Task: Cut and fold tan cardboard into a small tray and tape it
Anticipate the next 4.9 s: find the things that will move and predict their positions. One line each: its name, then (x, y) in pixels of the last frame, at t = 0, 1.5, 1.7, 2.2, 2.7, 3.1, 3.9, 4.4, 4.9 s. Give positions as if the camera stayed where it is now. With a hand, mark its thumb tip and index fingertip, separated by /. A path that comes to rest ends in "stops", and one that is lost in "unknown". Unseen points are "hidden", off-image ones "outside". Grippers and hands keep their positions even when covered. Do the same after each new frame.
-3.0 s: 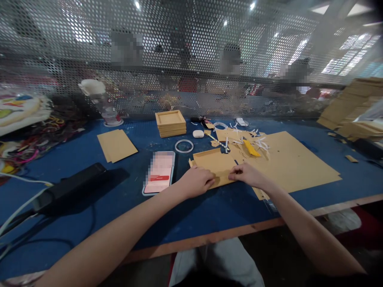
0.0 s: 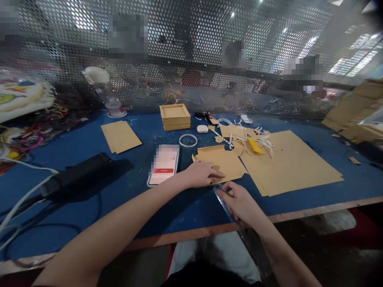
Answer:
clear plastic ruler: (242, 231) (269, 224) (271, 220) (267, 184) (266, 176) stops
left hand: (214, 177)/(224, 177) (215, 177)/(225, 177) (216, 178)/(225, 177) (221, 185)/(212, 177) (220, 188)/(217, 185) (222, 183)/(218, 184) (219, 179)/(215, 181) stops
right hand: (218, 190)/(223, 196) (243, 184)/(250, 191) (251, 183)/(256, 189) (260, 160)/(263, 158) (238, 179)/(233, 181) (236, 179)/(233, 182) (230, 175)/(233, 177) (230, 176)/(234, 178) (235, 173)/(237, 174)

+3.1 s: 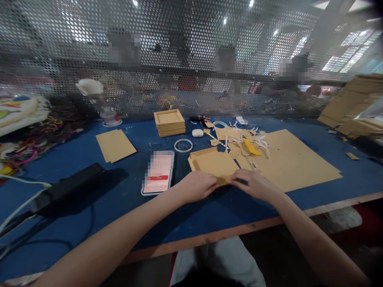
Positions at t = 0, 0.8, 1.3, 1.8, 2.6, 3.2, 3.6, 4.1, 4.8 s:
clear plastic ruler: (261, 177) (261, 177) (261, 177) (261, 177) (261, 177) (261, 177) (262, 186) (264, 184) (230, 239)
left hand: (218, 187)/(214, 188) (215, 183)/(211, 185) (215, 186)/(210, 187) (215, 186)/(210, 187) (215, 186)/(210, 185) (215, 188)/(224, 185) stops
right hand: (231, 182)/(229, 185) (226, 178)/(229, 180) (226, 179)/(230, 181) (231, 176)/(234, 177) (232, 177)/(235, 179) (243, 161)/(247, 165) (244, 159)/(251, 164) (251, 161)/(259, 163) (211, 192)/(214, 199)

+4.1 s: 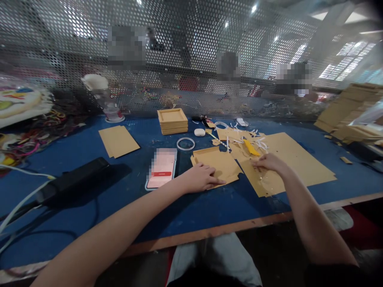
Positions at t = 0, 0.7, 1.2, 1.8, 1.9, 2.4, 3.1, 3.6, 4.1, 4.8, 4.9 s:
clear plastic ruler: (263, 183) (234, 233) (232, 233) (255, 229) (259, 227) (270, 220) (262, 172) stops
left hand: (217, 186)/(224, 183) (213, 183)/(223, 183) (212, 182)/(223, 183) (216, 182)/(224, 179) (216, 182)/(223, 180) (217, 184)/(215, 181) (218, 187)/(215, 183) (219, 192)/(215, 192) (219, 187)/(213, 188) (216, 187)/(211, 185) (215, 187)/(210, 185)
right hand: (251, 161)/(258, 163) (213, 189)/(216, 196) (212, 189)/(217, 199) (229, 184)/(236, 193) (233, 183)/(240, 192) (244, 179)/(250, 186) (231, 181)/(228, 180) (231, 190)/(229, 191) (228, 184)/(228, 187) stops

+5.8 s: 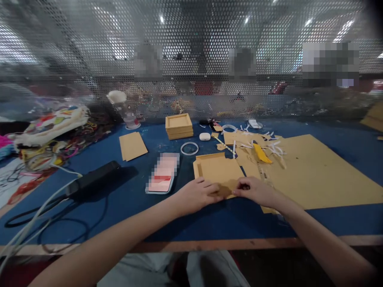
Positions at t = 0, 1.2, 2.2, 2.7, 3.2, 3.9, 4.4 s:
clear plastic ruler: (269, 185) (269, 185) (269, 185) (276, 195) (267, 212) (240, 259) (217, 258)
left hand: (213, 199)/(224, 197) (207, 200)/(224, 198) (206, 200)/(221, 198) (210, 198)/(213, 198) (209, 198)/(208, 199) stops
right hand: (233, 192)/(237, 195) (238, 192)/(245, 196) (238, 191)/(243, 187) (263, 169)/(275, 176) unknown

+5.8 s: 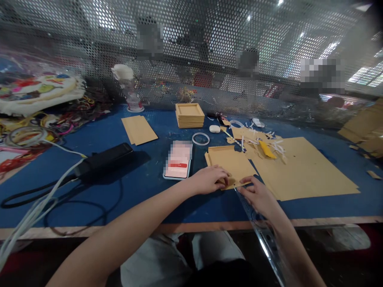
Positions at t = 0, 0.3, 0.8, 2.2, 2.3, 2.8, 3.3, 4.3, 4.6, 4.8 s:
clear plastic ruler: (260, 234) (268, 231) (279, 226) (287, 187) stops
left hand: (224, 187)/(227, 189) (224, 187)/(226, 189) (224, 187)/(227, 189) (231, 183)/(231, 179) (228, 180)/(233, 177) (227, 175)/(233, 170) (232, 186)/(225, 180) (231, 195)/(225, 186) (230, 180)/(226, 182) (227, 176)/(223, 180)
right hand: (238, 186)/(241, 184) (243, 184)/(247, 183) (254, 182)/(257, 182) (240, 180)/(240, 181) (239, 177)/(236, 177) (241, 178)/(237, 172) (251, 186)/(242, 168) (249, 184)/(243, 183) (245, 179)/(241, 180) (245, 174)/(243, 178)

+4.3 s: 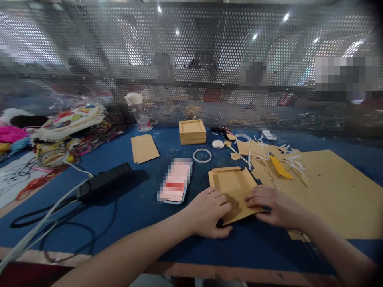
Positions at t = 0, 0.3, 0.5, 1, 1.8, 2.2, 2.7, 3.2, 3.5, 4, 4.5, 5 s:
clear plastic ruler: (296, 223) (296, 223) (296, 223) (296, 223) (296, 223) (296, 223) (296, 223) (303, 226) (284, 254) (259, 280) (260, 282) (271, 281)
left hand: (231, 228)/(225, 214) (230, 207)/(226, 209) (227, 202)/(222, 206) (234, 210)/(227, 216) (231, 209)/(232, 202) (232, 211)/(241, 209) (232, 211)/(240, 209) (231, 210)/(243, 209) (230, 209)/(242, 209) (228, 212)/(241, 209) stops
right hand: (256, 213)/(247, 211) (249, 206)/(245, 206) (248, 201)/(247, 204) (253, 203)/(256, 206) (247, 201)/(253, 202) (248, 202)/(254, 203) (275, 183)/(285, 189) (278, 189)/(284, 187) (258, 206)/(262, 214) (232, 218)/(237, 222) (233, 219)/(241, 231) (245, 216)/(255, 228)

